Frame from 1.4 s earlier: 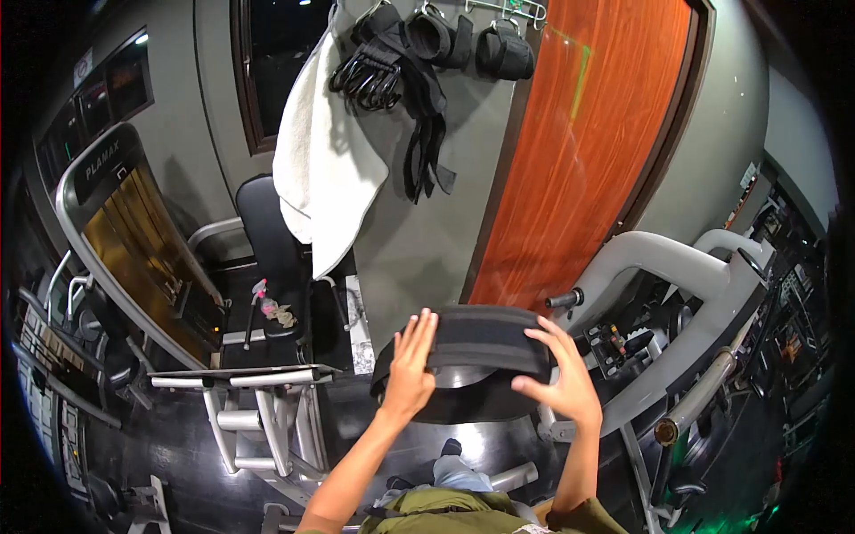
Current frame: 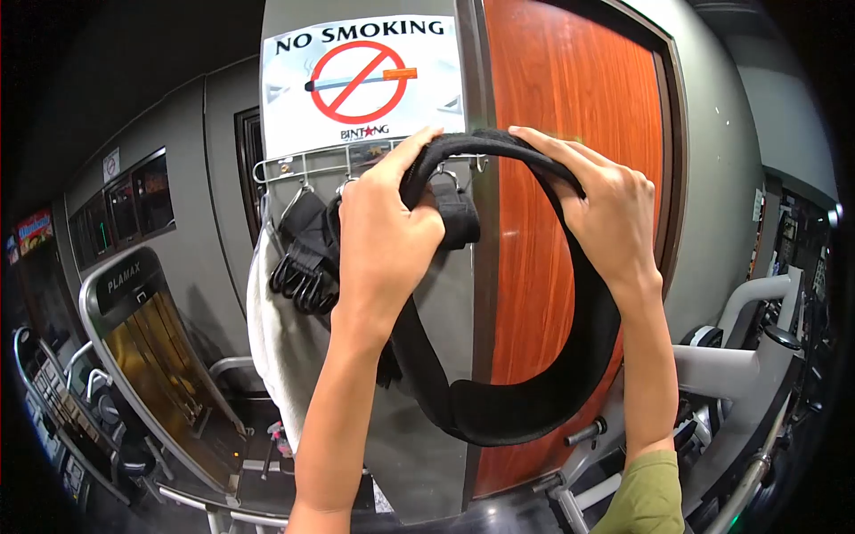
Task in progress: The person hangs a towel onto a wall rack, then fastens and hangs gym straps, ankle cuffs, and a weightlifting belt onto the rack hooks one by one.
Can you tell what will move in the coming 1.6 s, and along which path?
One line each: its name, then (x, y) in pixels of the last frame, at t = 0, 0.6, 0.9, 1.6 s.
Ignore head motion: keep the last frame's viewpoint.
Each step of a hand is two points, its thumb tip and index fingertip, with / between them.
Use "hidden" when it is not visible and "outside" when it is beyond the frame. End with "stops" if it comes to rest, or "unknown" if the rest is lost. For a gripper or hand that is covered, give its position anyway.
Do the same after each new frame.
black weightlifting belt: (501, 291) (483, 260) (480, 264) (467, 257)
left hand: (413, 191)/(431, 129) (388, 172)/(420, 109) (378, 173)/(406, 123) (401, 184)/(404, 136)
right hand: (547, 166)/(523, 130) (514, 151)/(490, 125) (500, 143)/(481, 130) (489, 179)/(482, 146)

